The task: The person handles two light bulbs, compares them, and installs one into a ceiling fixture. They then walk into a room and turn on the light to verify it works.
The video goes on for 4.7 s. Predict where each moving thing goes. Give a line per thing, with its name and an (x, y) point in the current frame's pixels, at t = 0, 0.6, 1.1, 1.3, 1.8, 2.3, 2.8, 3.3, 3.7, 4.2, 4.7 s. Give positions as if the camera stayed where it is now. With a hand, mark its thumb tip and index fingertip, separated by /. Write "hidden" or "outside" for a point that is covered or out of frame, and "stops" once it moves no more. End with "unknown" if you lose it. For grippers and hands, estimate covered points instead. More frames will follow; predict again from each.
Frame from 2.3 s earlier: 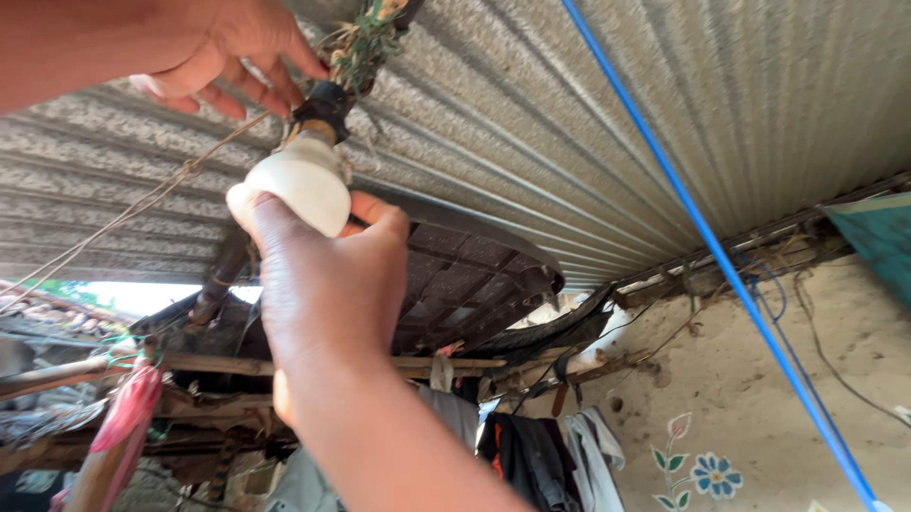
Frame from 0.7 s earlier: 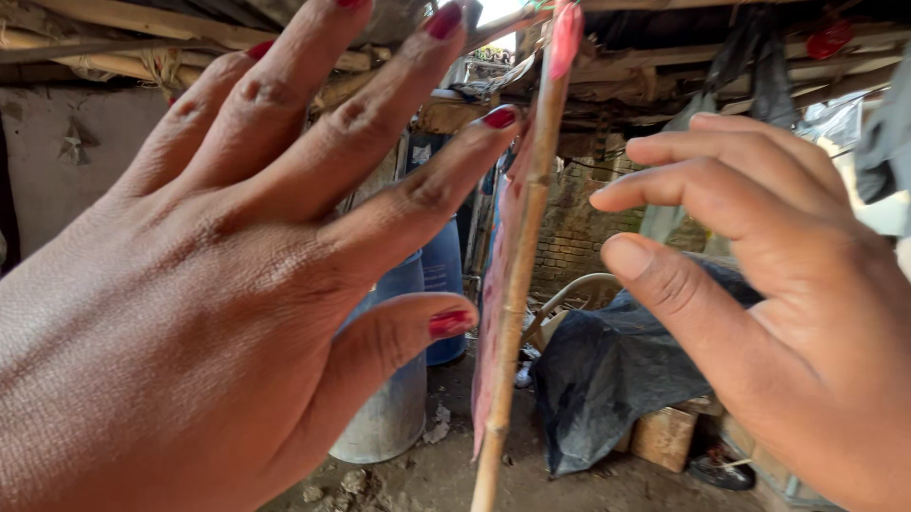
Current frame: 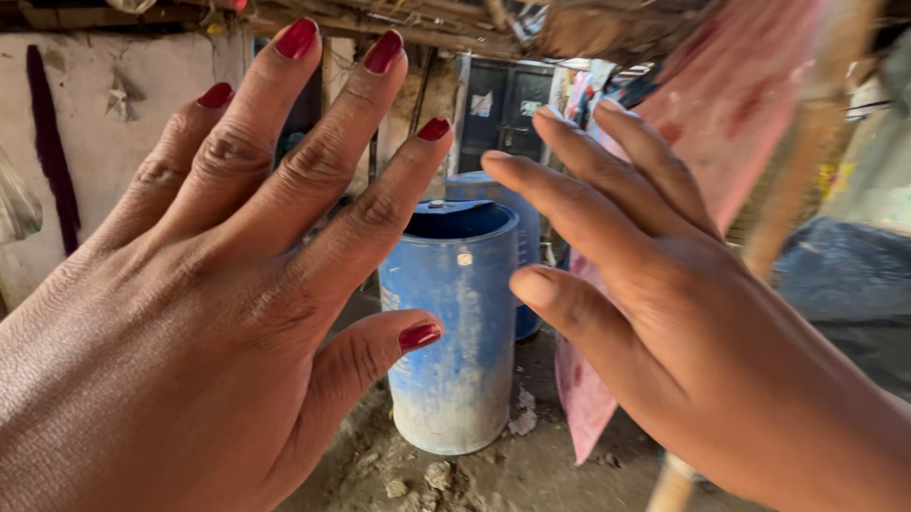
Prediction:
left hand: (430, 335)/(428, 136) (299, 211)/(298, 143) (280, 180)/(278, 131) (281, 166)/(278, 125) (285, 164)/(280, 132) (272, 162)/(268, 137) (239, 144)/(236, 121) (232, 140)/(230, 120) (224, 138)/(221, 118) (209, 124)/(207, 108) (228, 124)/(227, 110)
right hand: (524, 292)/(500, 165) (319, 201)/(315, 152) (281, 181)/(281, 144) (285, 171)/(287, 141) (299, 160)/(303, 138) (276, 162)/(280, 144) (253, 151)/(253, 133) (245, 142)/(245, 127) (232, 135)/(232, 121) (217, 131)/(216, 118) (236, 126)/(234, 115)

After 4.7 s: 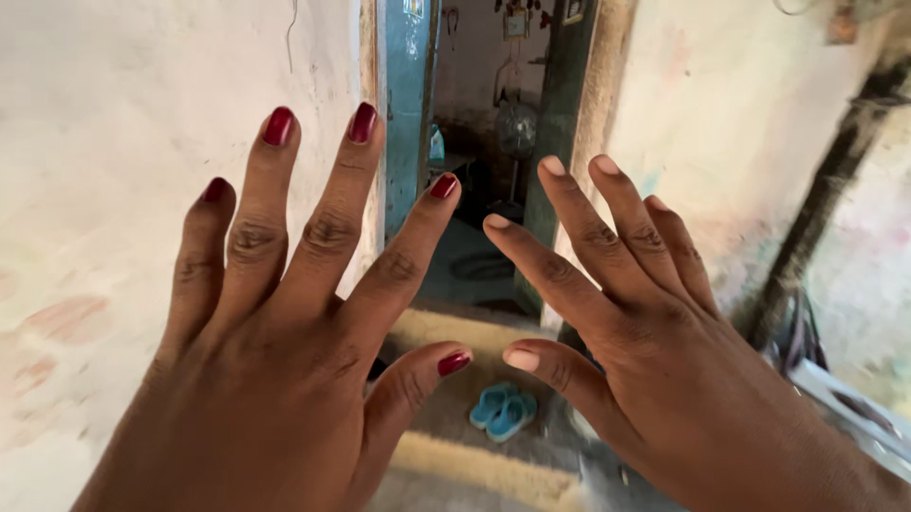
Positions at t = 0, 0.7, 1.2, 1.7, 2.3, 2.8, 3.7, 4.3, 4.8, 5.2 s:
left hand: (445, 358)/(440, 202) (423, 146)/(419, 82) (408, 53)/(407, 5) (442, 28)/outside outside outside (496, 12)/outside (530, 9)/outside (550, 4)/outside (559, 11)/outside
right hand: (519, 361)/(495, 237) (479, 123)/(467, 71) (453, 39)/outside (478, 30)/outside outside outside (517, 12)/outside (548, 3)/outside outside outside

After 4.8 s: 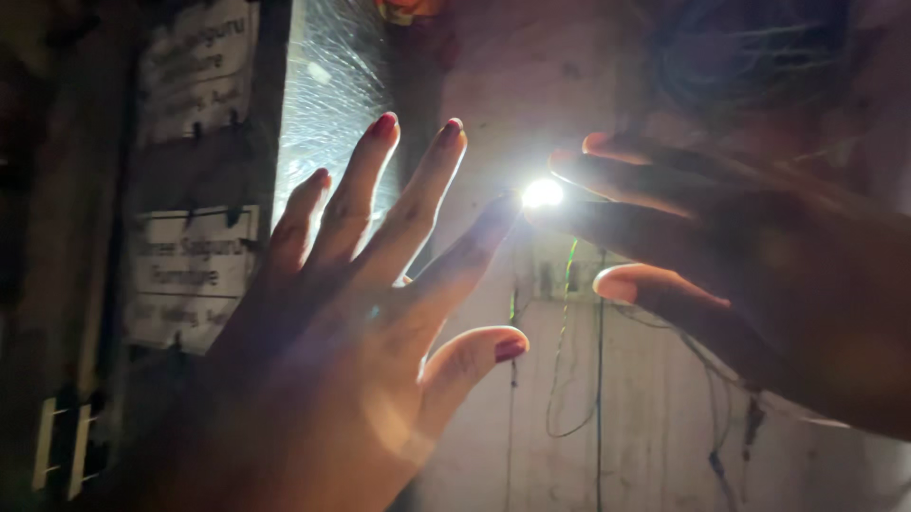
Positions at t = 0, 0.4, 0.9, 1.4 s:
left hand: (513, 354)/(500, 211) (447, 353)/(436, 231) (442, 353)/(437, 254) (468, 371)/(459, 283)
right hand: (614, 297)/(566, 203) (529, 263)/(529, 232) (495, 305)/(492, 282) (493, 344)/(483, 287)

